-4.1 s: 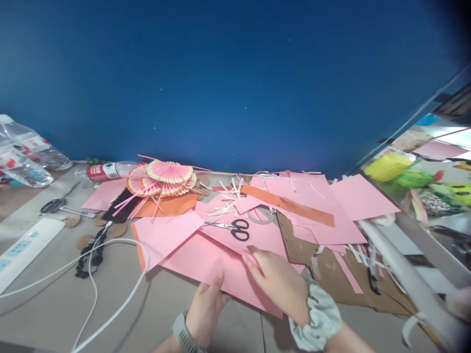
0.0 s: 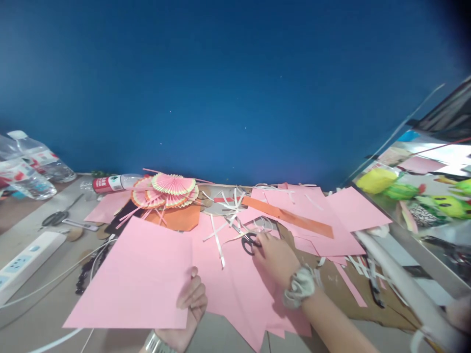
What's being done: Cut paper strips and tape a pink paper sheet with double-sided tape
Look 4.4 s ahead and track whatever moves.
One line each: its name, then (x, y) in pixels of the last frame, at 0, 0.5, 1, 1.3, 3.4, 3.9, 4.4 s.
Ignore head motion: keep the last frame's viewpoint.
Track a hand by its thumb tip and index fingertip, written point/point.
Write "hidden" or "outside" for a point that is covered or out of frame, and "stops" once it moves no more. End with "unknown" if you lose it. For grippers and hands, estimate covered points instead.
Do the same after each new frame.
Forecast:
pink paper sheet with orange edge strip: (137, 277) (170, 282) (231, 298) (236, 308) (223, 280) stops
left hand: (189, 278)/(189, 277) (212, 282)/(215, 286) (221, 285)/(222, 285) (232, 283)/(235, 263) unknown
right hand: (255, 246)/(255, 244) (227, 253)/(219, 239) (271, 267)/(246, 256) (259, 292)/(250, 270) unknown

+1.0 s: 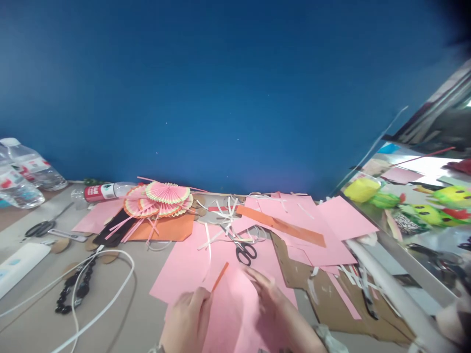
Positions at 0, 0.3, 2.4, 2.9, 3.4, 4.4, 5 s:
pink paper sheet with orange edge strip: (223, 312) (229, 323) (216, 293) stops
left hand: (213, 297)/(215, 298) (225, 295)/(228, 274) unknown
right hand: (263, 278)/(239, 267) (253, 305)/(244, 282) unknown

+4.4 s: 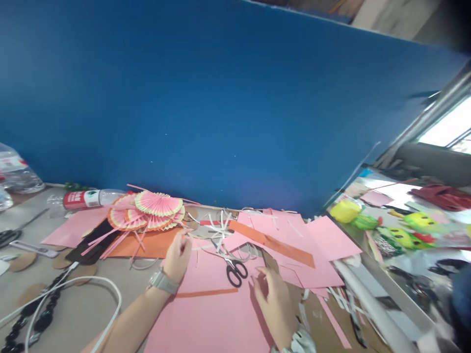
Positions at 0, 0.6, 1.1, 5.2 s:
plain pink rectangular paper sheet: (333, 239) (333, 239) (333, 239) (279, 258)
right hand: (259, 277)/(260, 272) (245, 245)/(244, 238) (278, 263)/(279, 259) (342, 276)/(335, 277)

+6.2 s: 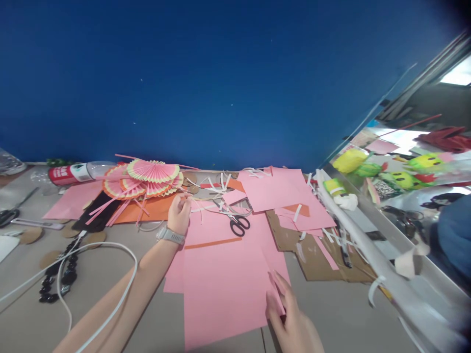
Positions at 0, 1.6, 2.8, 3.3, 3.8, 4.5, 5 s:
pink paper sheet with orange edge strip: (223, 291) (223, 291) (223, 291) (235, 273) (236, 281) (221, 285) (221, 285)
right hand: (273, 294)/(272, 273) (271, 287)/(265, 273) (269, 286)/(263, 276) unknown

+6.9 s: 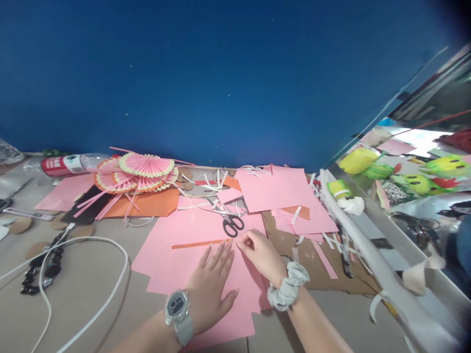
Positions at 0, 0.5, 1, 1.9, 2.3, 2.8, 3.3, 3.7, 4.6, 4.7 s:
pink paper sheet with orange edge strip: (208, 287) (208, 287) (208, 287) (208, 287) (208, 287) (213, 286) (259, 274) (230, 254) (230, 243) (233, 247)
left hand: (237, 288)/(237, 251) (233, 285)/(237, 250) (231, 285)/(237, 250) (233, 286)/(236, 254) (236, 287)/(234, 250) (233, 287)/(235, 251) (246, 237)/(240, 252) (223, 215)/(239, 213) (219, 214)/(224, 220) (221, 215)/(226, 220)

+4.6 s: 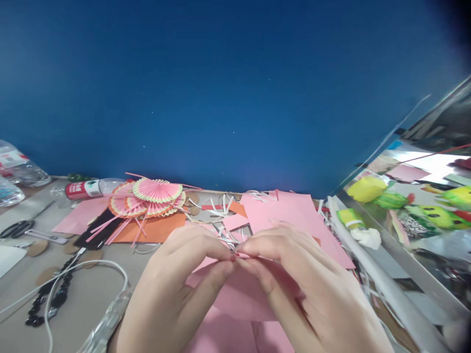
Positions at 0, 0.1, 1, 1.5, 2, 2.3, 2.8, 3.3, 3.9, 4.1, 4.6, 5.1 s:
pink paper sheet with orange edge strip: (237, 291) (239, 296) (240, 302) (239, 297) (238, 287) (242, 283) (238, 273) (238, 275) (237, 277) (235, 280) (232, 280) (230, 284)
left hand: (226, 260)/(231, 267) (228, 261)/(233, 268) (231, 263)/(235, 269) (230, 261)/(236, 265) (229, 256)/(234, 265) (232, 257)/(240, 259) (231, 243)/(235, 247) (231, 242)/(232, 247) (229, 241)/(230, 248) (229, 239)/(230, 249) (228, 239)/(230, 248) (230, 240)/(227, 253)
right hand: (251, 257)/(240, 261) (253, 259)/(242, 263) (258, 253)/(244, 256) (256, 244)/(246, 253) (252, 243)/(239, 247) (249, 238)/(245, 250) (242, 226)/(239, 240) (243, 224)/(239, 234) (244, 225)/(237, 232) (243, 226)/(237, 232) (245, 226)/(238, 234) (242, 223)/(245, 237)

